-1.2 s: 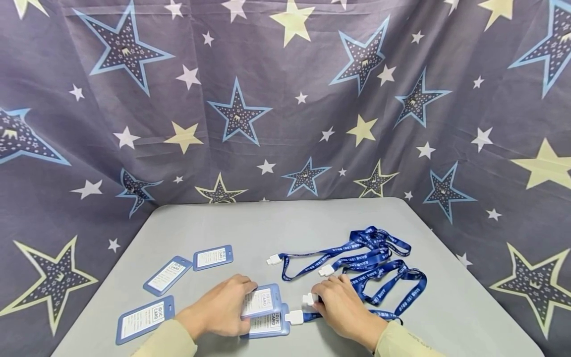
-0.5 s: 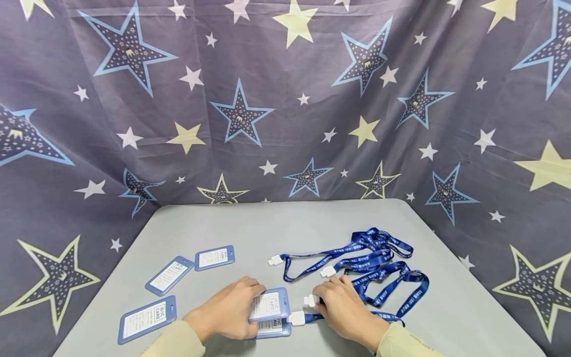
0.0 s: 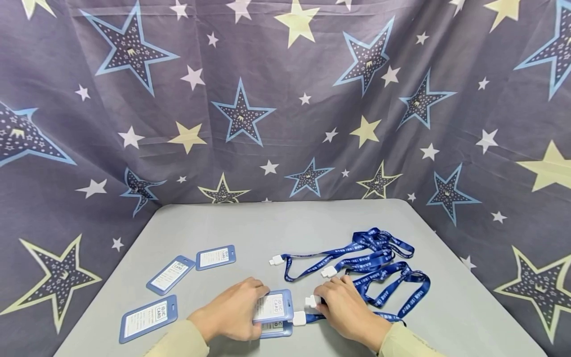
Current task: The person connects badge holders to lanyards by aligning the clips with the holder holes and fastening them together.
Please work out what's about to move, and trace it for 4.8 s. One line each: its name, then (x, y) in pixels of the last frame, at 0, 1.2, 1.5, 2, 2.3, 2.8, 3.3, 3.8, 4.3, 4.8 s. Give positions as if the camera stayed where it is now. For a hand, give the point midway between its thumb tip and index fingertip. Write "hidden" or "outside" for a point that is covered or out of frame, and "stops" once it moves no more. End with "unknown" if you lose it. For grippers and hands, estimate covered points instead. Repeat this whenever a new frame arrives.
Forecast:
blue badge holder: (272, 305) (278, 307) (278, 307) (279, 307) (279, 307) (280, 307) (281, 305) (284, 304) stops
left hand: (258, 310) (264, 309) (264, 310) (265, 310) (265, 311) (265, 315) (268, 313) (272, 312) (275, 307) (276, 307)

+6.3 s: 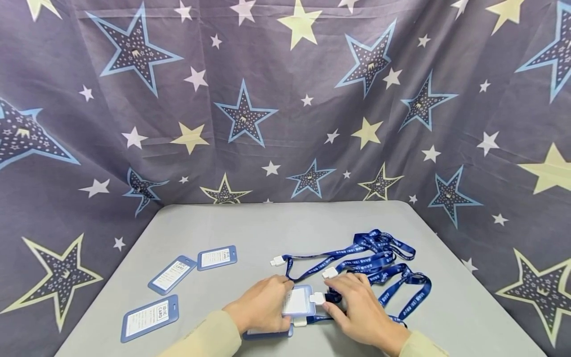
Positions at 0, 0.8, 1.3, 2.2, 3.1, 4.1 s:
blue badge holder: (295, 300) (306, 296) (310, 296) (315, 300) (313, 303) (310, 304)
left hand: (284, 302) (296, 299) (299, 300) (303, 299) (302, 293) (288, 286)
right hand: (316, 290) (319, 287) (319, 285) (320, 285) (323, 280) (327, 275)

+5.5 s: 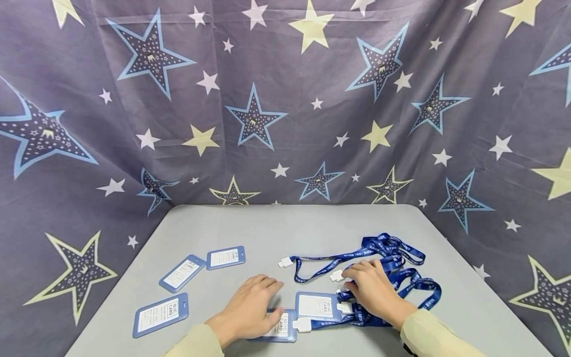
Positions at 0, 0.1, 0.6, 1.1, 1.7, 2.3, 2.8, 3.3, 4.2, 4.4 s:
left hand: (276, 294) (274, 293) (271, 294) (270, 294) (268, 296) (265, 294) (251, 292) (239, 284) (232, 261) (230, 259)
right hand: (336, 279) (336, 279) (333, 282) (337, 286) (337, 287) (340, 283) (338, 283) (338, 284) (342, 289) (342, 289)

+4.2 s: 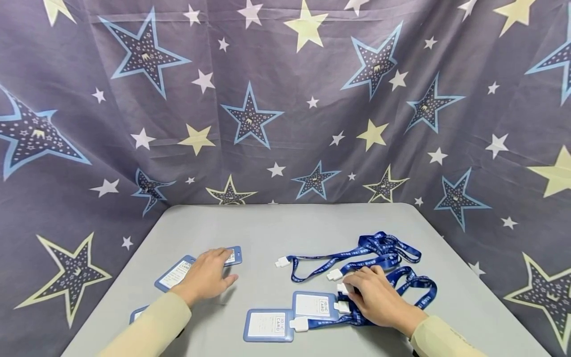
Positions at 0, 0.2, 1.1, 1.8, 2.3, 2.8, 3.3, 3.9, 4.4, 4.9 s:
blue badge holder: (227, 257) (227, 257) (224, 257) (229, 259) (230, 265) (232, 267) (239, 273) (249, 278) (255, 281) (260, 282)
left hand: (228, 261) (227, 259) (217, 259) (217, 265) (214, 275) (217, 276) (224, 281) (233, 285) (239, 284) (244, 283)

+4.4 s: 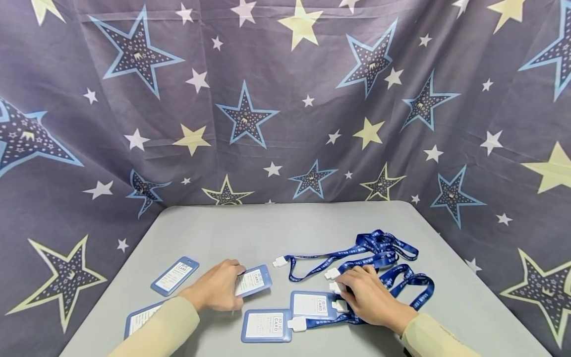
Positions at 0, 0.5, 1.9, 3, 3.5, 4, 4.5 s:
blue badge holder: (252, 282) (256, 283) (265, 286) (274, 290) (277, 290) (279, 291) (281, 292)
blue lanyard with white clip: (380, 262) (380, 261) (377, 261) (373, 263) (371, 262) stops
left hand: (236, 284) (241, 284) (250, 288) (259, 290) (262, 290) (264, 291) (266, 292)
right hand: (330, 285) (329, 286) (322, 283) (314, 284) (312, 284) stops

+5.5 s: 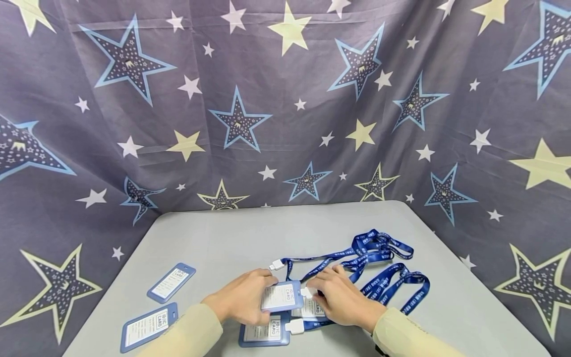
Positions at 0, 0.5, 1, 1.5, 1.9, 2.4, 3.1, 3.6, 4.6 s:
blue badge holder: (281, 297) (282, 297) (281, 297) (282, 297) (283, 296) (282, 297) (282, 297) (277, 297) (268, 294)

